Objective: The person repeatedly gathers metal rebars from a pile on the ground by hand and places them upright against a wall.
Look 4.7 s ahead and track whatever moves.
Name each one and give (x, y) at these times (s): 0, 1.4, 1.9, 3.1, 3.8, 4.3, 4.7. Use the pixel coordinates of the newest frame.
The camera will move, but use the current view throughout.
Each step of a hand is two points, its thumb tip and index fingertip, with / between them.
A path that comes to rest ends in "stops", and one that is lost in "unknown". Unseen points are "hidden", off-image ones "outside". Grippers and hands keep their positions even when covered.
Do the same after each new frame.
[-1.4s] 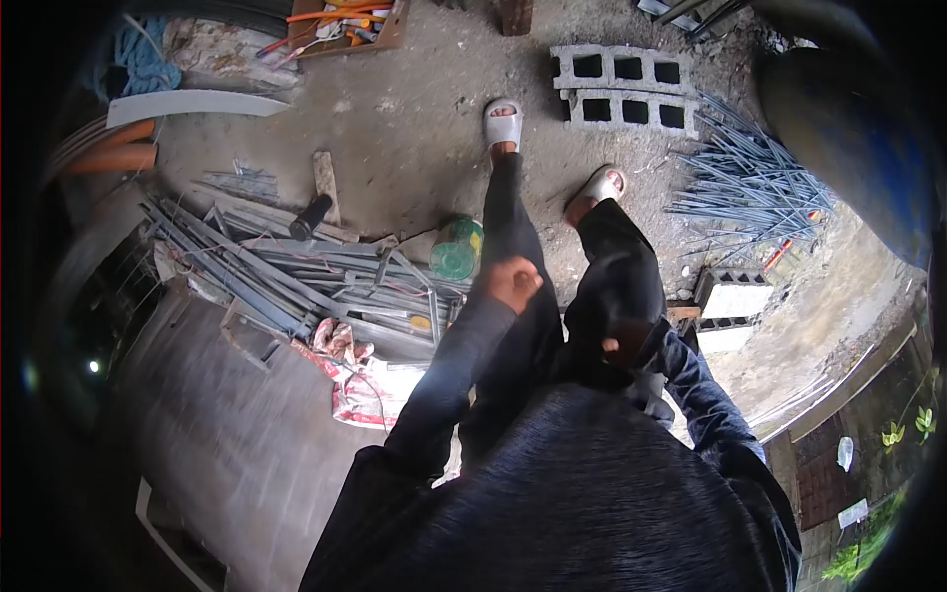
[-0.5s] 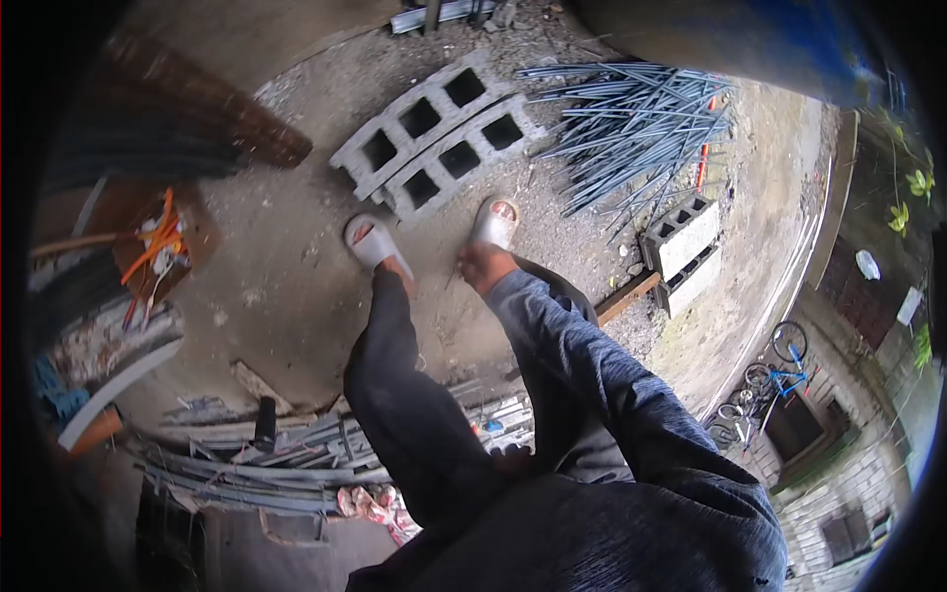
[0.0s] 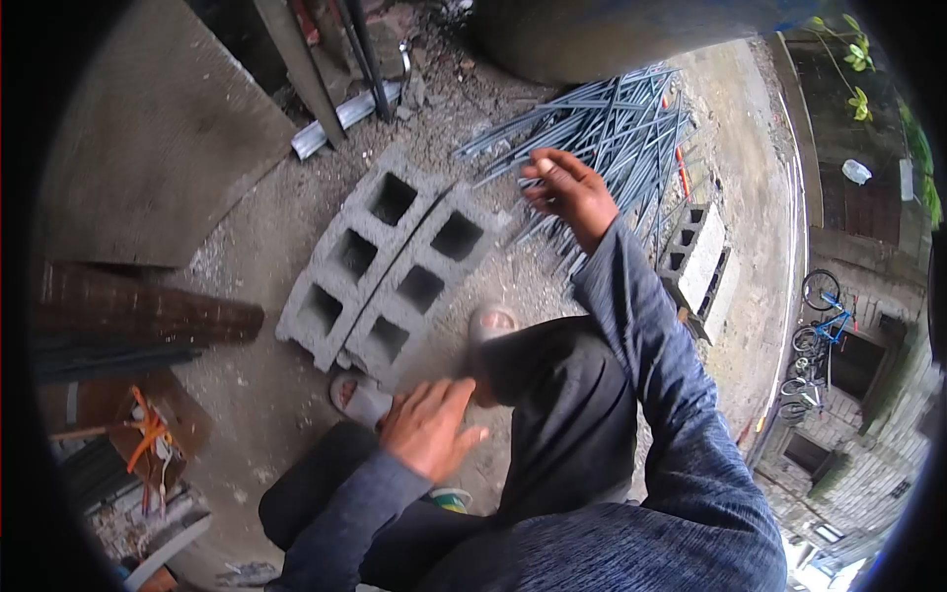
steel rebar: hidden (583, 178) (595, 139) outside outside hidden hidden
left hand: (478, 434)/(464, 386) (436, 408)/(411, 357) (413, 418)/(400, 373) (403, 399)/(374, 348) (395, 391)/(370, 354) (397, 394)/(388, 344) (390, 381)/(360, 329)
right hand: (539, 162)/(535, 157) (576, 170)/(570, 179) (615, 118)/(599, 126) (403, 20)/(411, 27) (369, 8)/(370, 19) (586, 161)/(606, 161) (610, 129)/(622, 144)

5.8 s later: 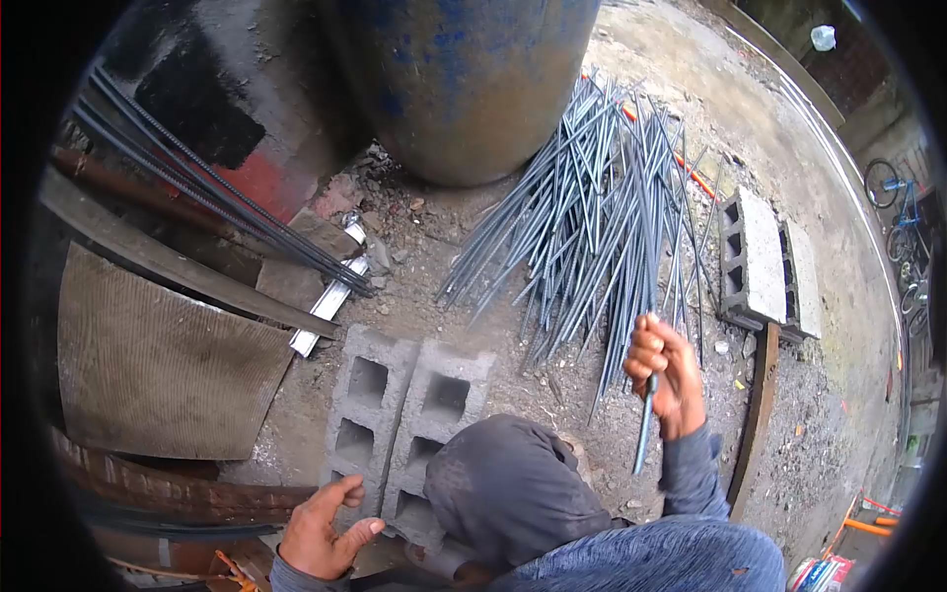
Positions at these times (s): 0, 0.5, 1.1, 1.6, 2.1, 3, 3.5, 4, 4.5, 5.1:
small bunch of steel rebars: (651, 303) (428, 376) (480, 384) (448, 377) (306, 133) (272, 172) (289, 163) (299, 161) (282, 168) (275, 172)
left hand: (386, 530)/(357, 483) (293, 498)/(357, 476) (380, 526)/(398, 521) (353, 512)/(335, 472) (389, 561)/(348, 509) (378, 569)/(338, 525) (361, 558)/(322, 515) (362, 553)/(325, 507) (364, 553)/(326, 506) (357, 556)/(320, 509)
right hand: (650, 306)/(643, 312) (442, 327)/(427, 351) (521, 293)/(494, 307) (519, 244)/(491, 283) (280, 107)/(296, 140) (270, 204)/(286, 212) (279, 197)/(295, 205) (283, 189)/(299, 201) (269, 187)/(288, 198) (264, 190)/(285, 199)

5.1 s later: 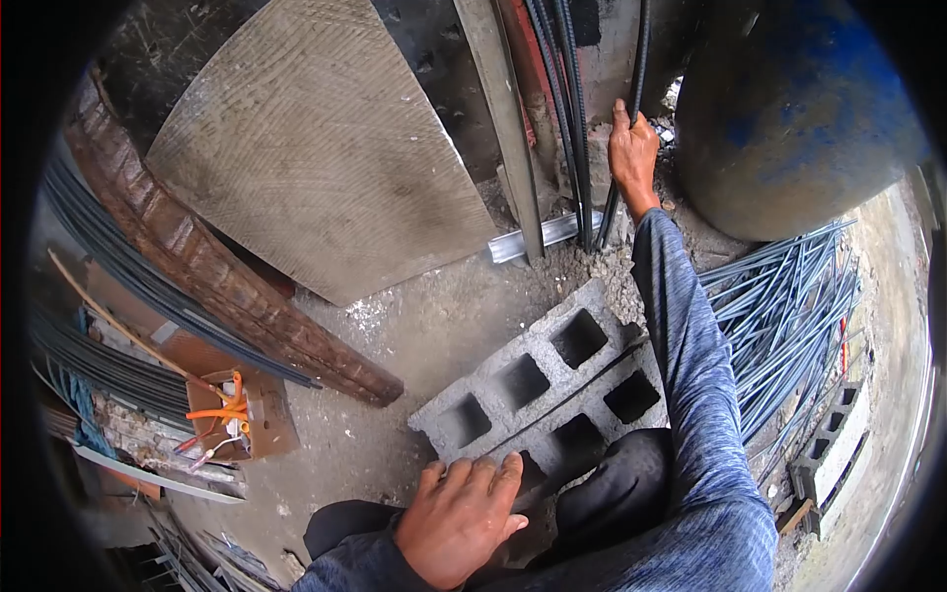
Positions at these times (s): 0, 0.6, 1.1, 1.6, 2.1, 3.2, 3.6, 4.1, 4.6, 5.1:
small bunch of steel rebars: (635, 96) (590, 44) (560, 46) (544, 43) hidden hidden hidden hidden hidden hidden
bunch of steel rebars: hidden hidden hidden hidden hidden (772, 320) (775, 338) (768, 362) (765, 376) (734, 399)
left hand: (527, 524)/(519, 459) (516, 517)/(512, 465) (533, 529)/(533, 481) (549, 544)/(549, 488) (560, 549)/(570, 491) (559, 531)/(551, 471) (560, 533)/(556, 473) (653, 485)/(647, 417) (719, 422)/(694, 419) (697, 442)/(675, 459)
right hand: (618, 102)/(619, 124) (590, 119)/(598, 130) (561, 145)/(589, 123) (561, 148)/(582, 135) (717, 302)/(732, 288) (765, 316)/(770, 321) (769, 338)/(763, 339) (768, 351)/(765, 360) (752, 373)/(751, 380) (734, 388)/(716, 389)

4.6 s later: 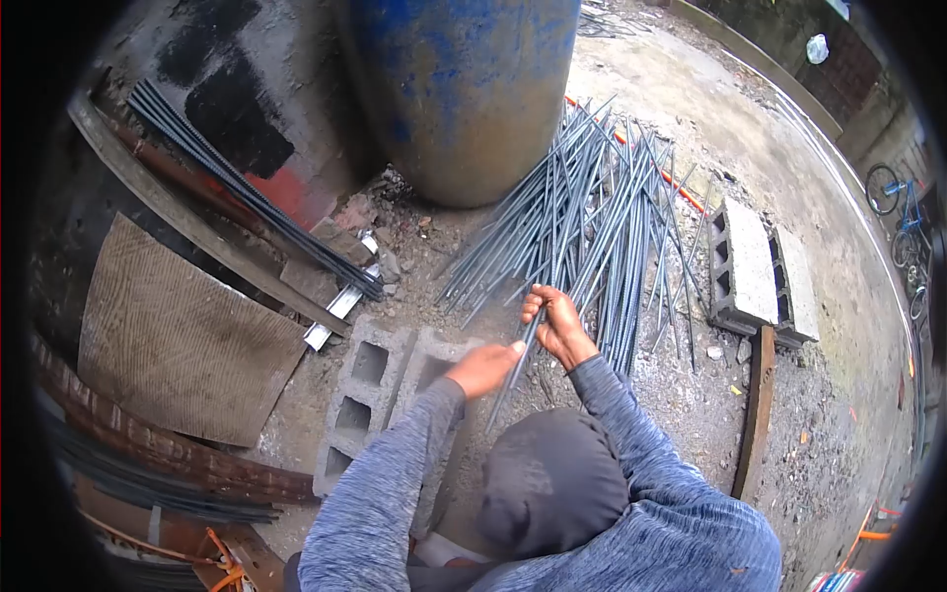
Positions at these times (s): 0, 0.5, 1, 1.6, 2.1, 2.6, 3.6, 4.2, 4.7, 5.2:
bunch of steel rebars: (545, 281) (526, 319) (536, 329) (533, 329) (542, 365) (509, 351) (340, 252) (362, 232) (393, 206) (300, 160)
left hand: (517, 347)/(509, 361) (503, 376)/(512, 401) (509, 370)/(519, 406) (511, 388)/(506, 407) (506, 453)/(510, 461) (426, 475)/(406, 465) (387, 389)/(380, 391) (404, 393)/(395, 393) (378, 401)/(347, 364) (340, 547)/(300, 502)
right hand: (535, 288)/(539, 294) (521, 312)/(508, 325) (527, 356)/(532, 372) (547, 315)/(540, 343) (543, 300)/(539, 318) (551, 199)/(552, 254) (111, 326)/(123, 311) (165, 274)/(192, 284) (111, 131)/(160, 198) (203, 177)/(234, 192)

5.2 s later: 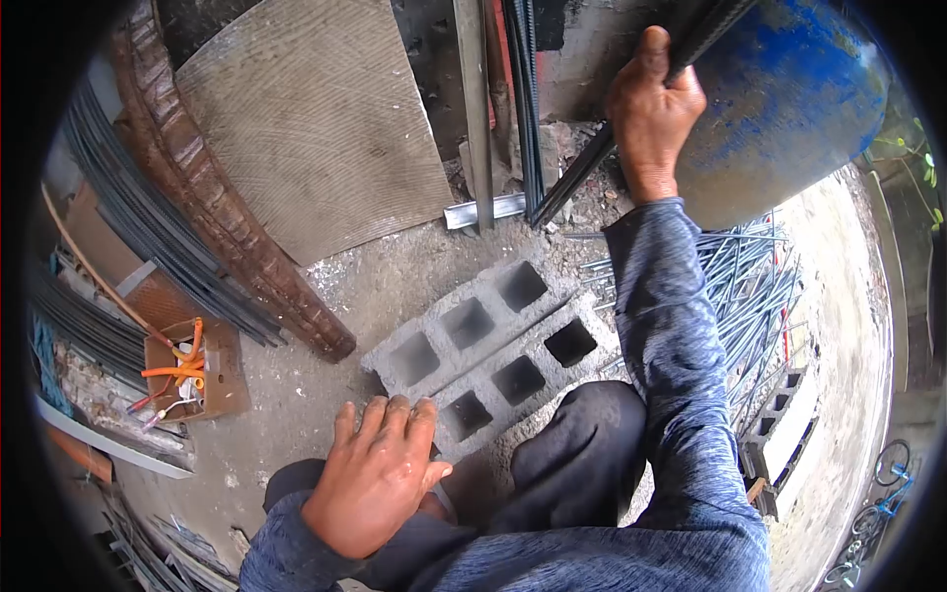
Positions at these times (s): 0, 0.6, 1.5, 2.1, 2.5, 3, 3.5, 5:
bunch of steel rebars: (651, 92) (538, 30) (494, 15) (490, 58) stops
thick bunch of steel rebars: hidden hidden hidden hidden hidden (710, 336) (719, 350) (715, 391)
left hand: (446, 475)/(428, 405) (456, 452)/(444, 398) (469, 453)/(460, 404) (480, 461)/(471, 393) (497, 452)/(496, 395) (498, 460)/(487, 392) (504, 450)/(497, 384) (555, 412)/(559, 364)
right hand: (649, 37)/(632, 72) (521, 59)/(528, 72) (497, 54)/(541, 48) (626, 262)/(644, 248) (716, 358)/(723, 369) (698, 326)/(700, 336) (721, 340)/(716, 339) (709, 394)/(705, 402)

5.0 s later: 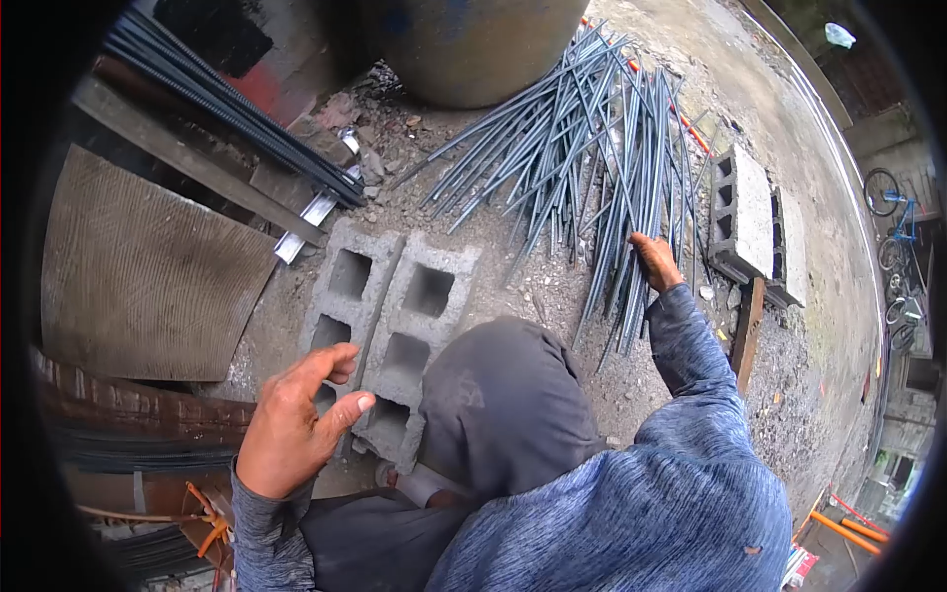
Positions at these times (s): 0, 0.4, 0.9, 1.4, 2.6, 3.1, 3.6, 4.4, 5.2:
thick bunch of steel rebars: (636, 229) (638, 236) (604, 221) (532, 195) (530, 266) (520, 265) (527, 269) (492, 296) (233, 219)
left hand: (371, 404)/(350, 351) (370, 403)/(351, 354) (394, 328)/(387, 291) (390, 72)/(440, 152) (473, 354)/(457, 359) (469, 353)/(453, 359) (467, 367)/(442, 353) (368, 430)/(348, 403) (374, 285)/(349, 298)
right hand: (632, 236)/(633, 246) (634, 246)/(636, 254) (592, 195)/(592, 199) (570, 133)/(565, 143) (621, 244)/(616, 258) (582, 215)/(568, 216) (566, 198)/(548, 215) (540, 221)/(529, 247) unknown

